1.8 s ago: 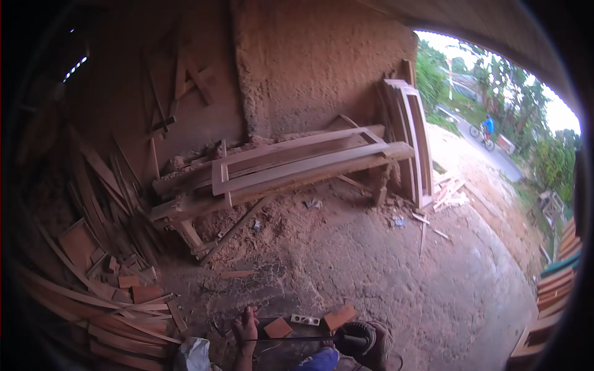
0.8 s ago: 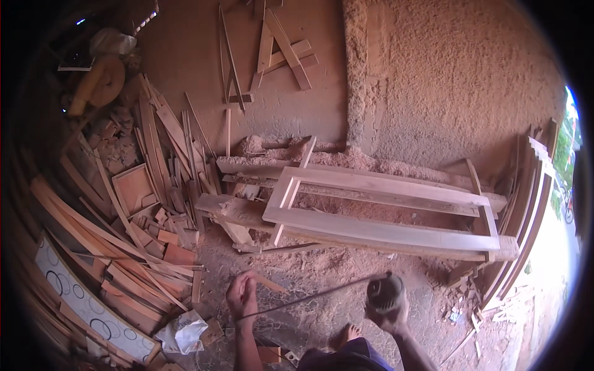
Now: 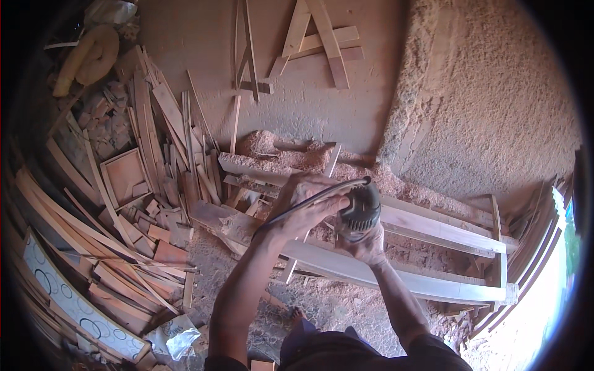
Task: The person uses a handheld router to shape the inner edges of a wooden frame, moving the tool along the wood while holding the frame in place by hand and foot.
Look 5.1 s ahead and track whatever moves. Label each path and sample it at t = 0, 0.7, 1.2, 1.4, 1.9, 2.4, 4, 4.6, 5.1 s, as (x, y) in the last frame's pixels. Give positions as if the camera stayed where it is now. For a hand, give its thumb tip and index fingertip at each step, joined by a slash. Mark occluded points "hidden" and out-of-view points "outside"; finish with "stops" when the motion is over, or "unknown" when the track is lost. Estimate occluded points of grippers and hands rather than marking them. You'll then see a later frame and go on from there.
corded handheld wood router: (358, 210) (347, 193) (345, 195) (338, 191) (326, 201) (326, 201) (312, 228) (299, 247) (301, 244)
left hand: (341, 206)/(345, 188) (305, 164)/(307, 153) (294, 210)/(293, 195) (302, 220)/(302, 195) (314, 225)/(321, 203) (314, 223)/(317, 203) (299, 234)/(302, 217) (292, 257)/(294, 236) (292, 264)/(288, 241)
right hand: (336, 233)/(352, 210) (329, 212)/(342, 194) (326, 211)/(334, 195) (319, 208)/(328, 193) (313, 211)/(320, 198) (309, 209)/(317, 194) (298, 231)/(306, 217) (287, 252)/(298, 231) (292, 243)/(299, 229)

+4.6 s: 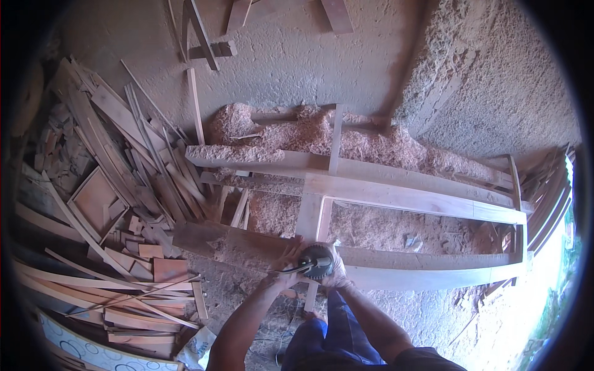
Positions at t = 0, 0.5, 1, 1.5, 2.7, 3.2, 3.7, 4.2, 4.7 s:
corded handheld wood router: (316, 262) (317, 254) (324, 229) (325, 209) (315, 186) (317, 184) (320, 224) (317, 250) (315, 251)
left hand: (308, 272)/(305, 245) (309, 278)/(298, 249) (312, 278)/(295, 240) (308, 278)/(293, 241) (303, 278)/(289, 243) (305, 276)/(291, 241) (308, 274)/(293, 239) (314, 268)/(302, 244) (323, 272)/(297, 250)
right hand: (304, 278)/(313, 247) (307, 262)/(312, 241) (307, 248)/(315, 220) (312, 222)/(318, 198) (305, 202)/(321, 175) (311, 197)/(323, 178) (304, 237)/(317, 212) (302, 270)/(308, 240) (311, 273)/(302, 248)

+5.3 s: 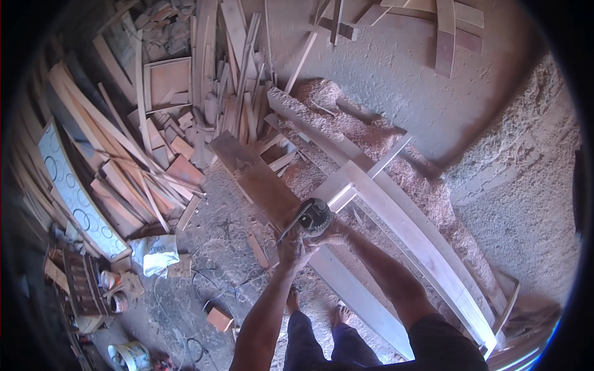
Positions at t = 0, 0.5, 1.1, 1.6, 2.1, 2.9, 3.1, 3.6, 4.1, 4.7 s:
corded handheld wood router: (314, 218) (330, 243) (377, 286) (375, 289) (360, 274) (328, 240) (321, 231) (304, 214) (299, 207) (295, 204)
left hand: (317, 248)/(298, 220) (335, 269)/(314, 244) (369, 302)/(351, 282) (367, 307)/(351, 286) (357, 293)/(335, 271) (332, 271)/(313, 242) (328, 266)/(307, 236) (313, 254)/(296, 223) (308, 245)/(287, 212) (300, 243)/(286, 209)
right hand: (309, 246)/(304, 213) (329, 272)/(319, 241) (371, 309)/(364, 283) (374, 304)/(362, 283) (358, 298)/(348, 269) (326, 271)/(317, 241) (320, 262)/(313, 236) (304, 246)/(299, 222) (298, 239)/(294, 207) (292, 232)/(295, 204)

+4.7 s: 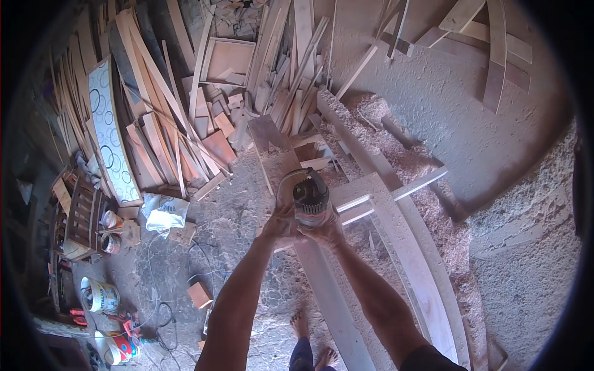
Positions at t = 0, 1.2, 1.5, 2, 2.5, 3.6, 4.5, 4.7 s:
corded handheld wood router: (311, 200) (325, 203) (326, 251) (333, 297) (351, 332) outside outside (375, 366)
left hand: (302, 242)/(300, 204) (294, 265)/(253, 250) (323, 289)/(303, 255) (340, 327)/(337, 303) (354, 351)/(352, 336) outside outside/(365, 369) outside/(361, 362)
right hand: (297, 226)/(311, 200) (316, 223)/(315, 207) (319, 277)/(314, 252) (337, 319)/(330, 295) (364, 338)/(347, 322) outside outside/(374, 370) outside/(372, 363)

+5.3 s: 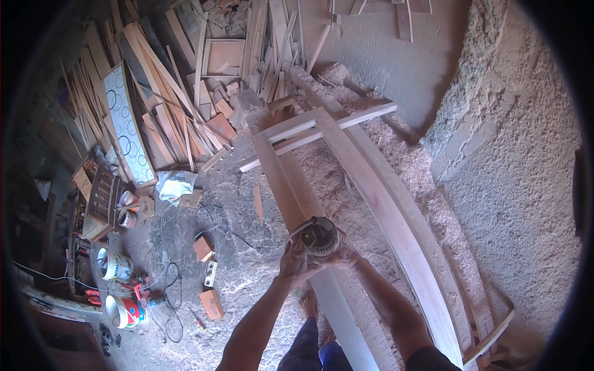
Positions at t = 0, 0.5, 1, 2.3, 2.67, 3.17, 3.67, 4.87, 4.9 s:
corded handheld wood router: (320, 237) (312, 212) (299, 192) (334, 273) (343, 292) (356, 312) (369, 344) outside outside
left hand: (324, 263)/(315, 243) (316, 243)/(306, 216) (305, 225)/(295, 199) (337, 297)/(330, 274) (343, 310)/(338, 290) (353, 330)/(352, 313) (371, 358)/(364, 339) outside outside
right hand: (312, 260)/(314, 226) (303, 240)/(305, 212) (293, 220)/(297, 196) (326, 301)/(330, 266) (336, 320)/(343, 281) (352, 339)/(352, 305) (361, 368)/(371, 337) outside outside

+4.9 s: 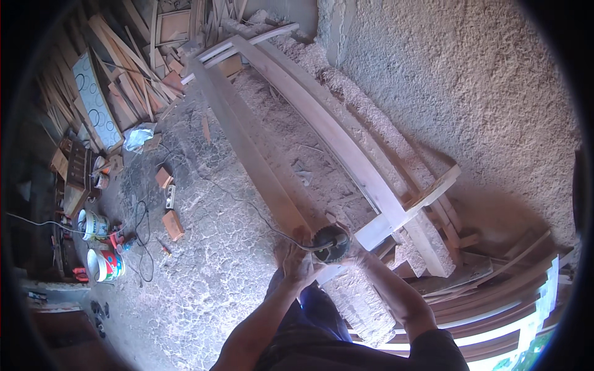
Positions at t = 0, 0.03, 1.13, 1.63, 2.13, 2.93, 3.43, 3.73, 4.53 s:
corded handheld wood router: (330, 245) (330, 246) (335, 252) (323, 235) (312, 217) (274, 187) (276, 175) (269, 165) (249, 143)
left hand: (323, 260)/(311, 237) (324, 262)/(311, 238) (328, 266)/(311, 242) (316, 252)/(304, 226) (307, 237)/(298, 215) (289, 211)/(279, 189) (282, 201)/(275, 179) (276, 191)/(269, 169) (261, 174)/(252, 150)
right hand: (320, 264)/(316, 238) (320, 264)/(316, 240) (328, 271)/(322, 240) (314, 254)/(310, 227) (300, 237)/(300, 205) (275, 205)/(273, 180) (268, 193)/(268, 164) (262, 184)/(263, 155) (246, 166)/(247, 142)

